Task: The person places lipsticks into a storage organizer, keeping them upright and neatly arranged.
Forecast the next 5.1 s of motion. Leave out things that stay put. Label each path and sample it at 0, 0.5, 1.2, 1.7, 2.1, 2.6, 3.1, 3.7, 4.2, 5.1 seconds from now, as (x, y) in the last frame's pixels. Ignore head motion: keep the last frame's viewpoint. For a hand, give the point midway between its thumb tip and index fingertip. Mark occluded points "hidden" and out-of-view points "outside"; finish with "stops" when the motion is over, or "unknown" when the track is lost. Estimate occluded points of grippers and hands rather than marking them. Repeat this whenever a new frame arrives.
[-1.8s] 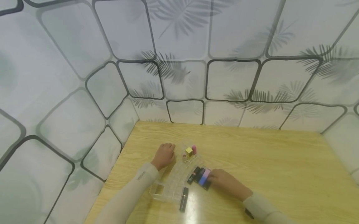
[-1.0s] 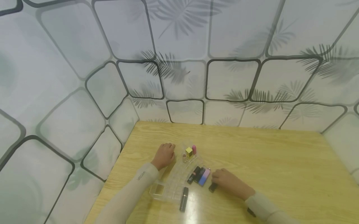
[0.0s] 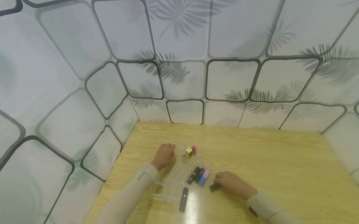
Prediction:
black lipstick tube: (215, 186) (213, 173) (206, 160) (205, 157) (206, 157) (210, 157) (212, 158) (211, 153) (210, 151) (201, 150)
left hand: (173, 151) (173, 151) (173, 151) (173, 151) (173, 151) (190, 149) (209, 158) (210, 157) (210, 155) (186, 148)
right hand: (217, 185) (213, 174) (206, 162) (205, 159) (206, 159) (210, 158) (212, 158) (216, 147) (209, 145) (200, 149)

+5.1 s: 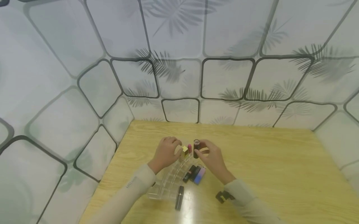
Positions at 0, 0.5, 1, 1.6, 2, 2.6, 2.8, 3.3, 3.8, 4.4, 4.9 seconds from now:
black lipstick tube: (196, 149) (188, 153) (183, 155) (181, 156) (179, 156) (178, 158) (177, 159) stops
left hand: (181, 147) (174, 146) (171, 145) stops
right hand: (195, 147) (186, 151) (182, 155) (180, 156) (178, 156) (177, 158) (176, 159) (175, 160) (175, 162) (176, 161) (183, 163)

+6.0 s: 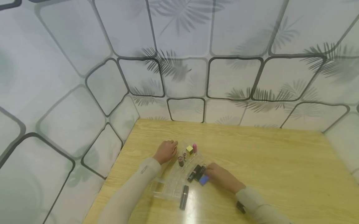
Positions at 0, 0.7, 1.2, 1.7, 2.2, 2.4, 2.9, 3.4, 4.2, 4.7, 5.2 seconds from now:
pink and blue lipstick: (206, 178) (210, 180) (209, 173) (204, 164) (192, 161) (188, 161) (184, 161) (181, 163) (179, 165) (178, 167) (177, 167)
right hand: (206, 176) (211, 179) (209, 171) (203, 162) (191, 160) (187, 159) (182, 160) (180, 162) (177, 164) (176, 166) (175, 167)

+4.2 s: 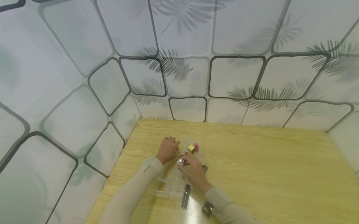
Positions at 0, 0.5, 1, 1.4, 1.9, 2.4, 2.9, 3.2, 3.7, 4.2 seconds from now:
right hand: (179, 163) (177, 165) (177, 166) (178, 165) (178, 167) (179, 167) (189, 166) (197, 164) (202, 171) (204, 171)

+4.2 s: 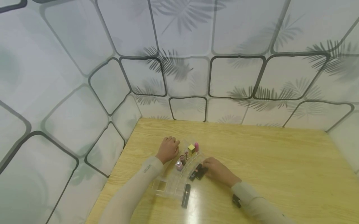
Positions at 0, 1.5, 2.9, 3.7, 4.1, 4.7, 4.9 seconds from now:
black lipstick tube: (202, 172) (206, 163) (190, 163) (178, 168) (176, 170) stops
right hand: (204, 171) (206, 164) (190, 162) (177, 169) (175, 170) stops

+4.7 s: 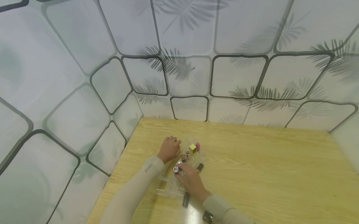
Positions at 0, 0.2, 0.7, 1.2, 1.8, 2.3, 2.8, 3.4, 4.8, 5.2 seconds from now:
right hand: (175, 171) (175, 171) (176, 171) (176, 171) (176, 171) (176, 172) (185, 172) (198, 172) (202, 176) (201, 176)

